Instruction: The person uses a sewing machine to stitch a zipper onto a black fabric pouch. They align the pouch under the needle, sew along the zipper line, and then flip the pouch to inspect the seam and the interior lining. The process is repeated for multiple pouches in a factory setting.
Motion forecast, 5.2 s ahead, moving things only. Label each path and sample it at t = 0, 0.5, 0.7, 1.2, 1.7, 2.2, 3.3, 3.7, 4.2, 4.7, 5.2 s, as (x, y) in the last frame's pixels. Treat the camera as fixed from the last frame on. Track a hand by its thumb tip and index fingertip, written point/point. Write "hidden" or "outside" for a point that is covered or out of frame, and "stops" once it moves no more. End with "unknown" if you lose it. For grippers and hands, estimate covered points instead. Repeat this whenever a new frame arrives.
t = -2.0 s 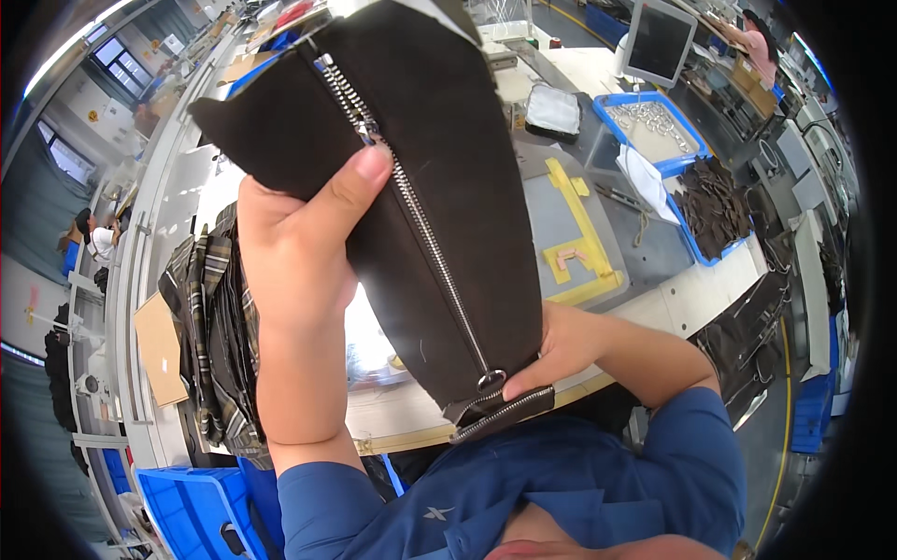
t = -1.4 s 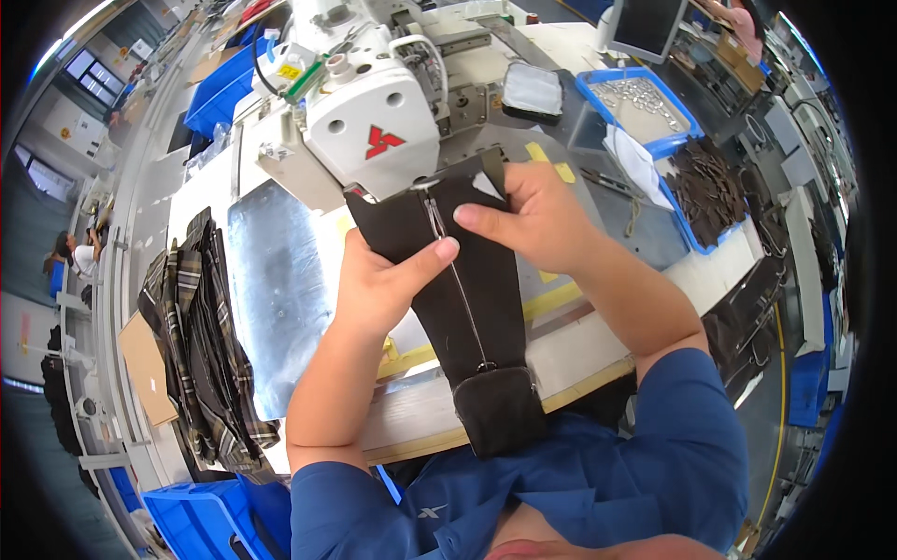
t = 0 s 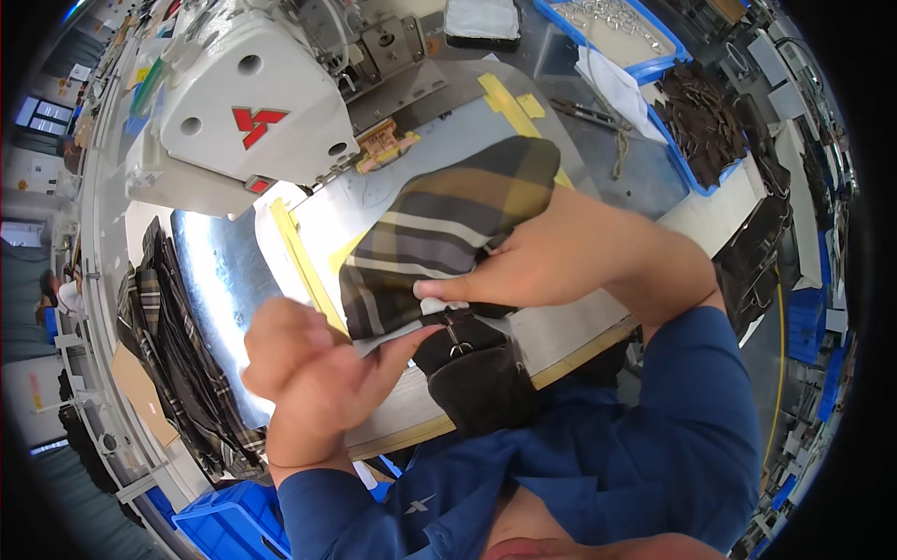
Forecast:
black zippered pouch with plaid lining: (451, 273) (446, 262) (446, 265) (444, 271) (428, 306) (429, 314) (407, 324) (404, 331) (415, 341) (418, 333) (423, 323)
left hand: (418, 320)/(374, 321) (410, 335)/(433, 314) (411, 326)/(439, 316) (428, 340)/(443, 329) (423, 342)/(447, 353) (406, 353)/(417, 373) (410, 385)/(385, 363) (377, 380)/(364, 361) (399, 361)/(393, 365) (410, 363)/(392, 378) (443, 413)/(422, 349)
right hand: (433, 291)/(437, 269) (434, 300)/(406, 234) (434, 294)/(412, 229) (432, 299)/(435, 252) (427, 299)/(386, 221) (465, 287)/(436, 280) (457, 345)/(442, 328) (448, 359)/(443, 350) (450, 368)/(443, 360) (464, 376)/(447, 359) (466, 360)/(438, 336)

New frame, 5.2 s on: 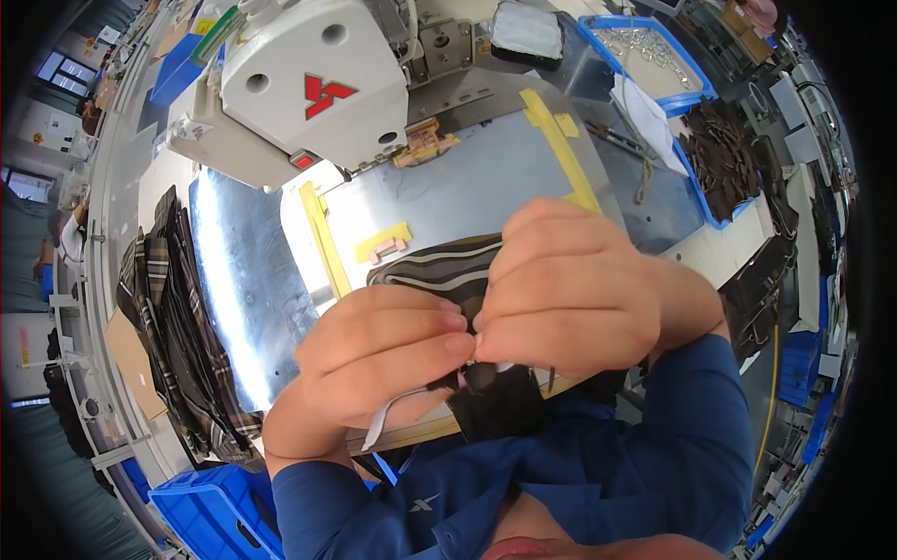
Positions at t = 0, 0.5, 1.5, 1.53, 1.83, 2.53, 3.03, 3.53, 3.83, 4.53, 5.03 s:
black zippered pouch with plaid lining: (469, 315) (468, 317) (464, 301) (466, 300) (477, 293) (484, 278) (483, 257) (486, 259) (487, 259) (488, 270) (484, 271)
left hand: (477, 406)/(464, 341) (454, 364)/(462, 342) (424, 200)/(418, 187) (424, 192)/(417, 177) (440, 185)/(424, 173) (475, 268)/(438, 180) (475, 275)/(441, 183) (481, 274)/(445, 180) (480, 277)/(442, 182) (479, 272)/(439, 184) (474, 278)/(436, 190)
right hand: (508, 354)/(487, 328) (505, 362)/(494, 346) (444, 207)/(442, 194) (442, 196)/(443, 191) (454, 176)/(475, 185) (457, 173)/(480, 171) (463, 232)/(452, 186) (466, 246)/(456, 189) (463, 249)/(452, 192) (464, 252)/(449, 192) (458, 247)/(452, 185)

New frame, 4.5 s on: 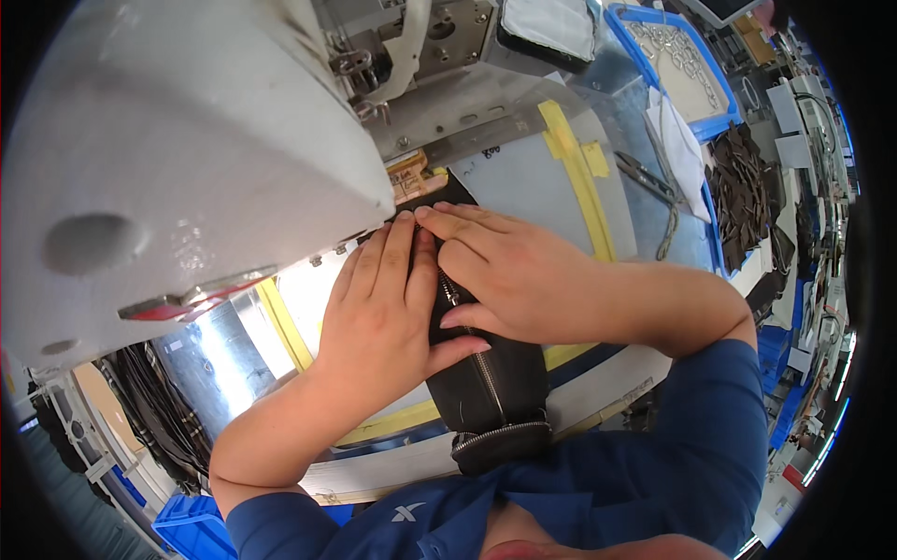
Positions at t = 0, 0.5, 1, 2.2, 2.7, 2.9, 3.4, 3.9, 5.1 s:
black zippered pouch with plaid lining: (484, 350) (478, 348) (475, 337) (486, 335) (481, 336) (484, 338) (476, 335) (474, 336) (442, 351)
small dark fabric tab: hidden hidden hidden (435, 225) (408, 231) (408, 230) (407, 225) (411, 218) hidden
left hand: (469, 340)/(422, 234) (462, 343)/(417, 239) (445, 336)/(408, 235) (473, 357)/(455, 293) (471, 359)/(453, 295) (472, 357)/(451, 290) (446, 327)/(418, 240) (445, 329)/(418, 240) (439, 332)/(384, 254)
right hand: (454, 322)/(435, 247) (447, 319)/(440, 237) (676, 133)/(677, 129) (461, 239)/(450, 213) (453, 242)/(435, 223) (450, 241)/(428, 222) (444, 246)/(433, 225) (455, 252)/(441, 233) (418, 263)/(409, 241)

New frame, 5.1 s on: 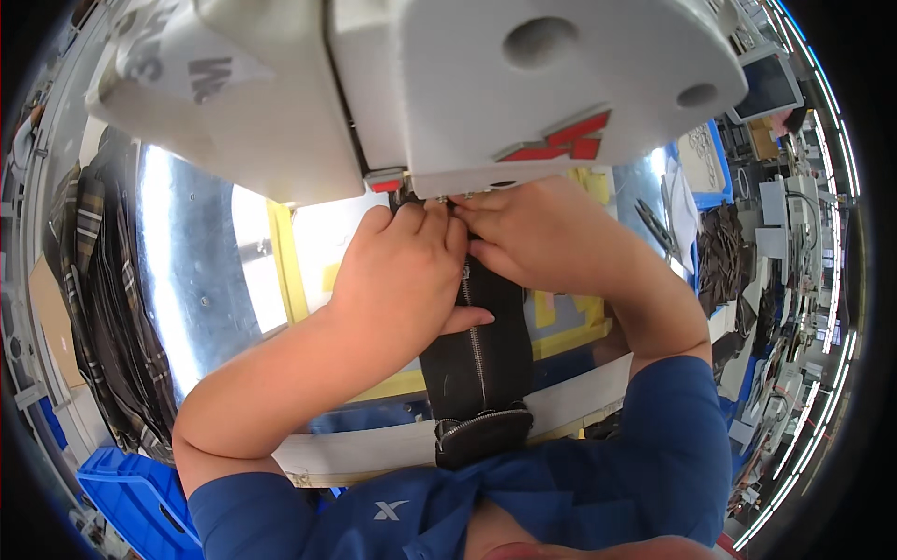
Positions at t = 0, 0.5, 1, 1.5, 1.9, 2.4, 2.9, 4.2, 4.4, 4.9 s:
black zippered pouch with plaid lining: (476, 329) (477, 328) (478, 332) (487, 318) (490, 314) (504, 317) (506, 324) (505, 321) (503, 321) (472, 326)
silver metal D-ring: hidden hidden hidden hidden (658, 120) (578, 155) (489, 218) (485, 214) (482, 208) hidden
left hand: (468, 314)/(441, 228) (470, 321)/(440, 230) (462, 319)/(438, 222) (470, 311)/(459, 216) (471, 304)/(466, 223) (479, 309)/(485, 244) (484, 305)/(485, 226) (481, 309)/(482, 222) (478, 307)/(477, 221) (460, 278)/(444, 203)
right hand: (478, 241)/(471, 221) (480, 241)/(479, 224) (469, 251)/(468, 227) (582, 178)/(570, 154) (655, 125)/(660, 122) (587, 156)/(583, 147) (508, 220)/(498, 210) (512, 237)/(500, 209) (509, 228)/(498, 208) (477, 228)/(470, 209)

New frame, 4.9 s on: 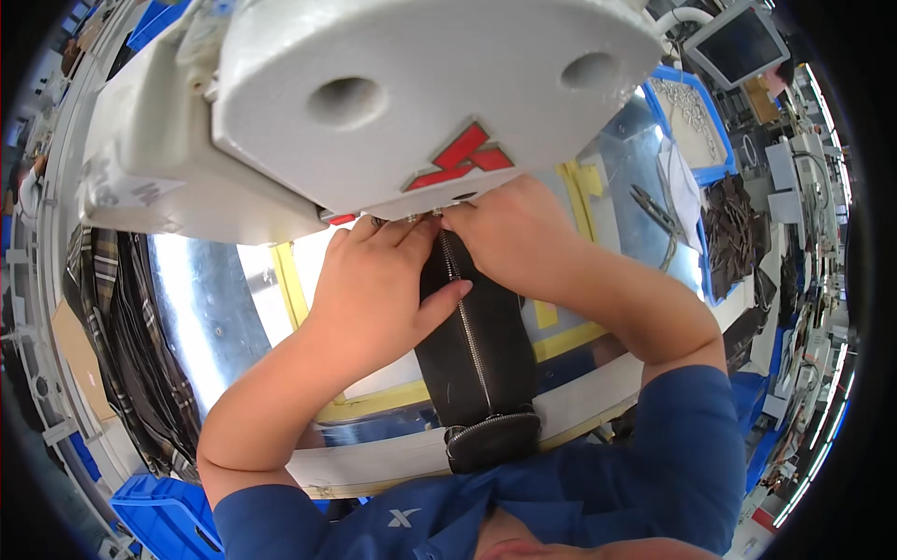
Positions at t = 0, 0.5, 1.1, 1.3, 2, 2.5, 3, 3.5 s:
black zippered pouch with plaid lining: (472, 333) (474, 336) (471, 339) (471, 339) (473, 351) (473, 350) stops
left hand: (455, 288)/(432, 217) (455, 294)/(437, 226) (460, 304)/(438, 219) (463, 312)/(431, 218) (473, 333)/(421, 220) stops
right hand: (470, 236)/(462, 218) (474, 248)/(468, 228) (453, 287)/(455, 218) (452, 299)/(455, 220) (450, 296)/(453, 213) (450, 289)/(452, 209) stops

